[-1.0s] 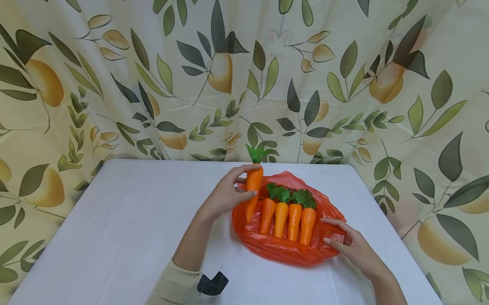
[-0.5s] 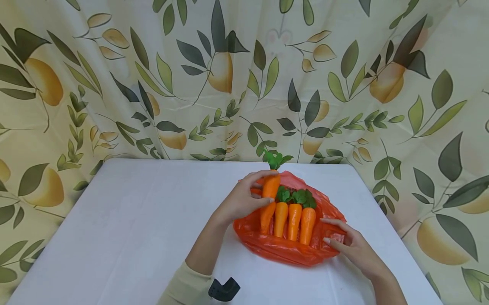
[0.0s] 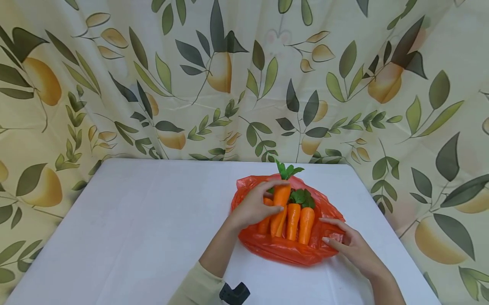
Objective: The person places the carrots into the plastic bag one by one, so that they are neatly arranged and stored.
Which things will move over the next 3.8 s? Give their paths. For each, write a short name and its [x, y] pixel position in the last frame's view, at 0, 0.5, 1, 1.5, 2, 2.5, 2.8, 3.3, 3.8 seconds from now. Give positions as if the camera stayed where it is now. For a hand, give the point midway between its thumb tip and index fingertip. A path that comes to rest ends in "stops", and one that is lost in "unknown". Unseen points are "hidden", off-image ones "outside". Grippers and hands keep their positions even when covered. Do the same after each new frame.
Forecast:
orange carrot with green leaves: [280, 201] [269, 199] [261, 200] [258, 203] [256, 207] [255, 209] [254, 210] stops
left hand: [294, 196] [285, 193] [277, 194] [274, 198] [272, 202] [271, 204] [270, 203] [265, 202] [264, 201]

